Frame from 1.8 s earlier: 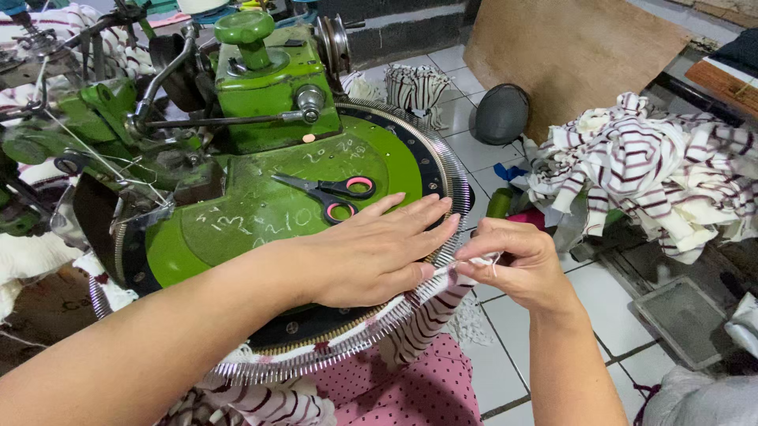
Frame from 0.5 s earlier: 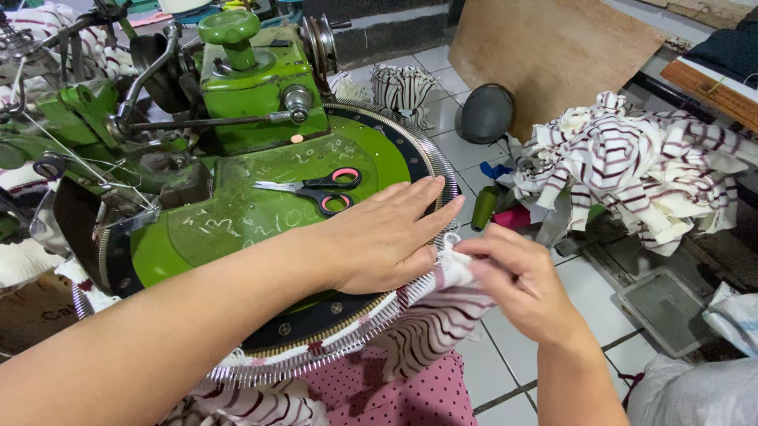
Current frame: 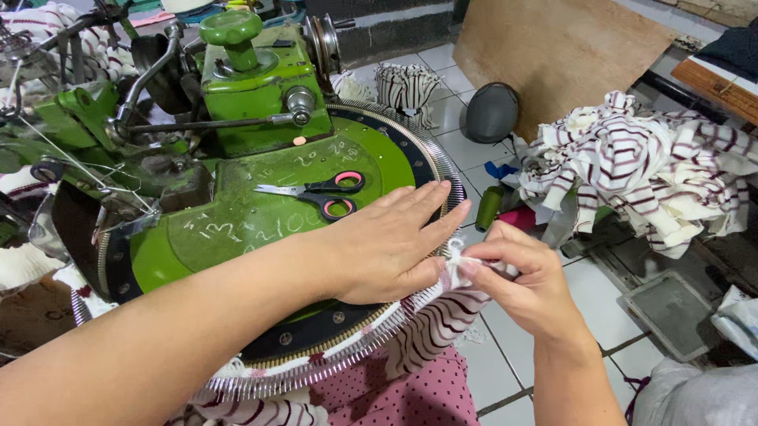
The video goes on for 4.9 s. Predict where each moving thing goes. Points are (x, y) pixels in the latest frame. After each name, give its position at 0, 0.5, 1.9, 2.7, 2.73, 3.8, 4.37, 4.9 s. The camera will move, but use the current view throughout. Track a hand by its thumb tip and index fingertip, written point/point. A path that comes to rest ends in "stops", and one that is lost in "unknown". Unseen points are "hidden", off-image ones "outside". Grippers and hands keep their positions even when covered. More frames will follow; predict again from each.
white knit piece with maroon stripes: (434, 317) (432, 319) (430, 303) (435, 295) (434, 295) (406, 304) outside outside
white knit piece with maroon stripes: hidden hidden hidden hidden hidden hidden outside (57, 147)
left hand: (435, 268)/(459, 204) (432, 267)/(459, 203) (443, 257)/(460, 195) (447, 246)/(456, 187) (447, 246)/(456, 187) (447, 238)/(450, 183) (391, 235)/(409, 199) (52, 180)/(10, 180)
right hand: (466, 269)/(465, 260) (466, 263)/(463, 258) (468, 250)/(468, 246) (471, 235)/(473, 227) (473, 236)/(475, 229) (459, 221)/(461, 213) (449, 368)/(468, 382) outside

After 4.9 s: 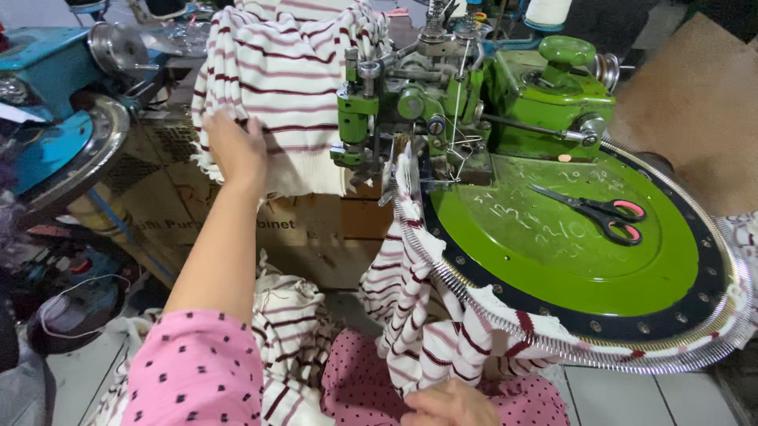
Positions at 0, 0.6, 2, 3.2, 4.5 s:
black scissors with pink handles: (592, 211) (592, 211) (592, 211) (559, 267) (600, 209)
white knit piece with maroon stripes: (278, 95) (142, 128) (431, 418) (408, 381) (401, 384)
left hand: (254, 120)/(228, 112) (98, 158)/(109, 145) (391, 361)/(402, 345) (397, 327)/(403, 346) (404, 336)/(413, 358)
right hand: (416, 425)/(414, 413) (338, 394)/(345, 362) (514, 385)/(517, 377) (580, 329)/(571, 278) (577, 239)/(602, 219)

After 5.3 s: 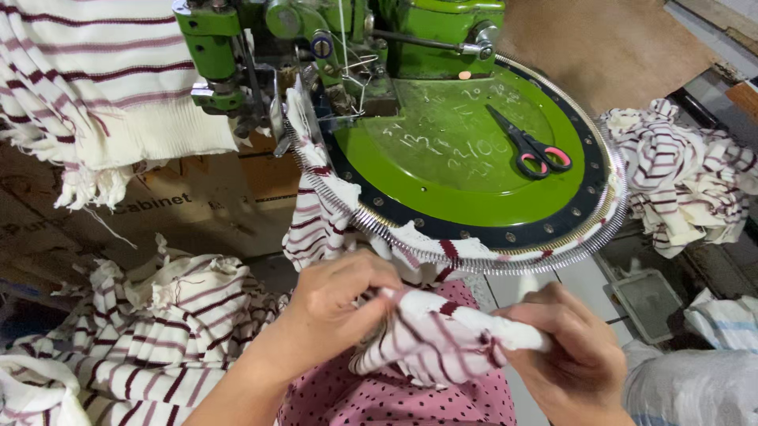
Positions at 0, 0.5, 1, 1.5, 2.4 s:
white knit piece with maroon stripes: (436, 337) (400, 322) (385, 313) (392, 298) (373, 297)
left hand: (392, 297)/(391, 288) (375, 266)/(381, 260) (369, 261)/(371, 257) (356, 247)/(361, 246) (358, 259)/(370, 232)
right hand: (499, 338)/(508, 321) (449, 343)/(447, 305) (440, 357)/(434, 303) (437, 292)/(452, 263) (413, 338)/(393, 327)

